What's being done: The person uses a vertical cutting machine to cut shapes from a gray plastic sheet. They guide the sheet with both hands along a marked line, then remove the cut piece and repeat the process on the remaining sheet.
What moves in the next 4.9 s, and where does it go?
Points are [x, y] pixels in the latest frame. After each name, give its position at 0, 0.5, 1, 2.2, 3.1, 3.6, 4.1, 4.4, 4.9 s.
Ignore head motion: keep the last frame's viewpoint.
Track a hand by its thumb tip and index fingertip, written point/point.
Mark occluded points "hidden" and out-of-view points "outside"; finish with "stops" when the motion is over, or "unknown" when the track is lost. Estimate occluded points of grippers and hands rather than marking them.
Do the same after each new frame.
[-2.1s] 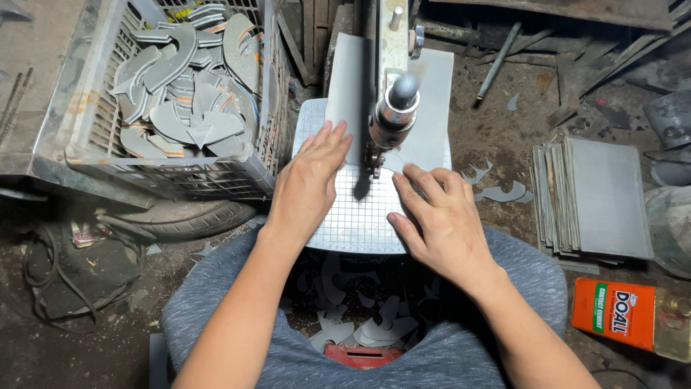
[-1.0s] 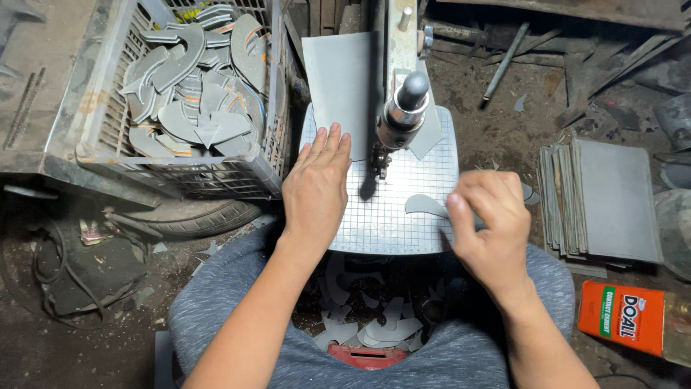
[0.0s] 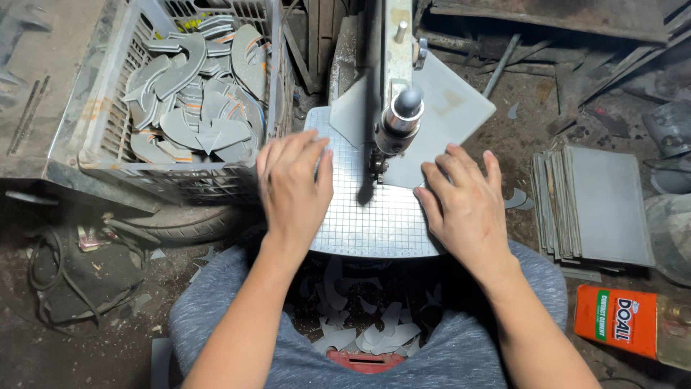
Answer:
large gray plastic sheet: [416, 119] [457, 181] [436, 245] [412, 261] [410, 261] [410, 260] [410, 257] [411, 255] [412, 252]
left hand: [327, 153]/[322, 141] [415, 244]/[414, 218] [411, 263]/[404, 215] [380, 252]/[370, 209] [378, 250]/[368, 208] stops
right hand: [419, 190]/[425, 168] [430, 218]/[427, 206] [425, 250]/[449, 199] [393, 263]/[408, 205] [389, 262]/[405, 206] [389, 257]/[403, 204] [389, 253]/[402, 200] [389, 251]/[402, 199] [391, 246]/[402, 195]

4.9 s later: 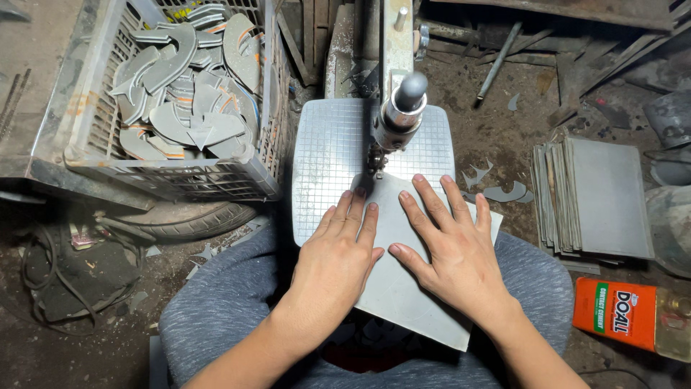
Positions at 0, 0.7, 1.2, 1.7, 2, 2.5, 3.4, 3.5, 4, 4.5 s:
left hand: [382, 251]/[370, 206] [382, 246]/[370, 202] [378, 244]/[369, 201] [379, 243]/[369, 200] [378, 242]/[367, 199] [377, 239]/[362, 193] [376, 235]/[362, 192] [377, 235]/[362, 192] [376, 232]/[363, 191] [378, 227]/[364, 185]
right hand: [391, 250]/[404, 197] [390, 244]/[403, 194] [387, 239]/[402, 188] [386, 237]/[401, 185] [387, 236]/[400, 183] [384, 231]/[398, 179] [383, 226]/[397, 175] [383, 225]/[398, 175] [382, 223]/[398, 172] [384, 221]/[400, 168]

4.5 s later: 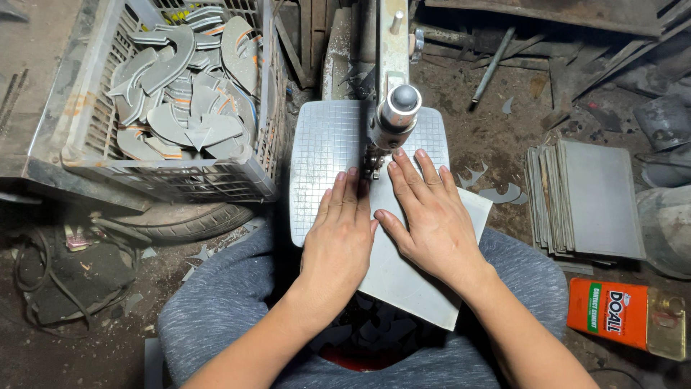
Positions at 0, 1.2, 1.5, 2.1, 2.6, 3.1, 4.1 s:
large gray plastic sheet: [404, 238] [405, 231] [406, 231] [407, 228] [405, 238] [414, 283] [436, 218]
left hand: [375, 221]/[360, 180] [366, 213]/[359, 189] [366, 213]/[360, 186] [368, 212]/[361, 183] [372, 224]/[360, 190] [368, 262]/[361, 234] [393, 258]/[372, 214]
right hand: [380, 215]/[395, 164] [379, 208]/[394, 158] [380, 206]/[394, 158] [381, 205]/[394, 156] [381, 219]/[395, 168] [386, 265]/[395, 210] [414, 209]/[419, 169]

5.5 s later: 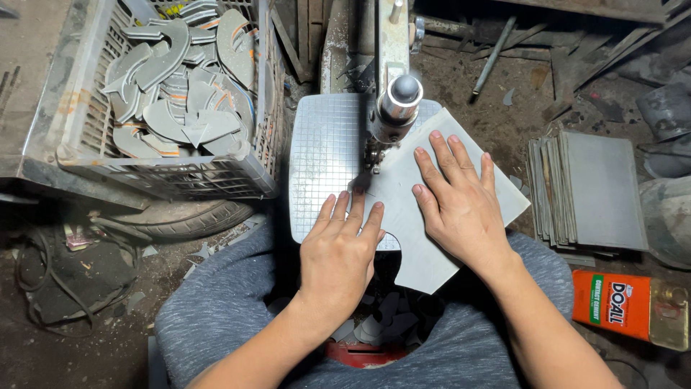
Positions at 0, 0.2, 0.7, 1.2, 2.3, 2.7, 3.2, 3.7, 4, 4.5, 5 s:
large gray plastic sheet: [441, 203] [441, 201] [440, 196] [440, 195] [440, 185] stops
left hand: [381, 233]/[377, 205] [382, 233]/[378, 203] [383, 230]/[376, 204] [383, 229]/[376, 201] [386, 224]/[378, 197] [386, 223]/[378, 196] [382, 222]/[376, 194] [382, 219]/[374, 193] stops
right hand: [418, 190]/[418, 152] [418, 187]/[417, 151] [418, 182]/[415, 147] [402, 199]/[407, 160] [396, 203]/[398, 162] [396, 201]/[397, 161] [393, 201]/[397, 161] [392, 197]/[396, 157] [392, 196]/[396, 156] stops

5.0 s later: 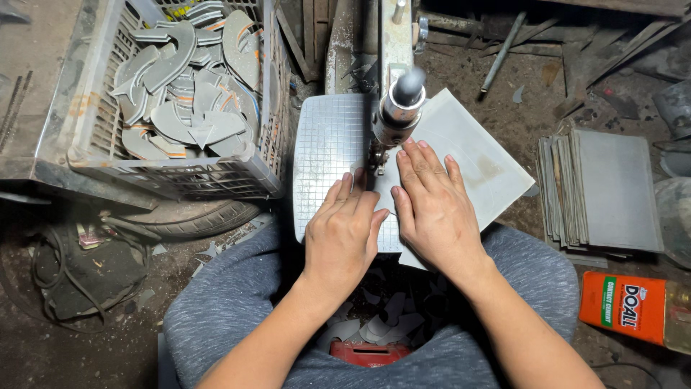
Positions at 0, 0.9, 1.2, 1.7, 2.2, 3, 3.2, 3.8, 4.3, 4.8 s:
large gray plastic sheet: [444, 180] [443, 176] [443, 175] [443, 174] [445, 230] [431, 236] [425, 233] [413, 227] stops
left hand: [385, 213]/[373, 200] [385, 209]/[374, 193] [387, 207]/[375, 190] [386, 205]/[375, 186] [376, 246]/[369, 229] [359, 216]/[354, 202] [357, 209]/[355, 193] [353, 190]/[353, 175] [354, 185]/[346, 184] [347, 189]/[351, 175]
right hand: [397, 190]/[401, 152] [398, 184]/[401, 150] [398, 182]/[402, 151] [398, 180]/[401, 148] [404, 239]/[412, 197] [420, 246]/[427, 195] [417, 241]/[425, 190] [410, 226]/[425, 180] [412, 228]/[425, 181] [412, 241]/[420, 199]

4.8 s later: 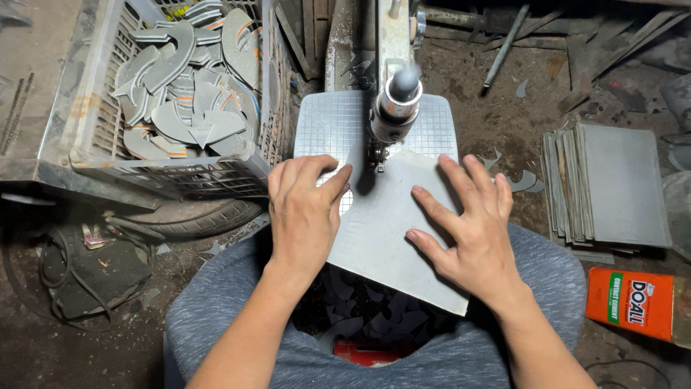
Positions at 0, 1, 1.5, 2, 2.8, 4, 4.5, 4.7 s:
large gray plastic sheet: [406, 225] [402, 223] [402, 222] [401, 220] [403, 217] [402, 212] stops
left hand: [342, 187]/[346, 173] [356, 198]/[353, 172] [355, 192]/[353, 170] [354, 190]/[353, 165] [355, 187]/[352, 163] [354, 182]/[352, 159] stops
right hand: [408, 238]/[415, 196] [408, 232]/[406, 196] [408, 229]/[406, 194] [407, 226]/[408, 193] [408, 222]/[408, 189] [409, 213]/[409, 181] stops

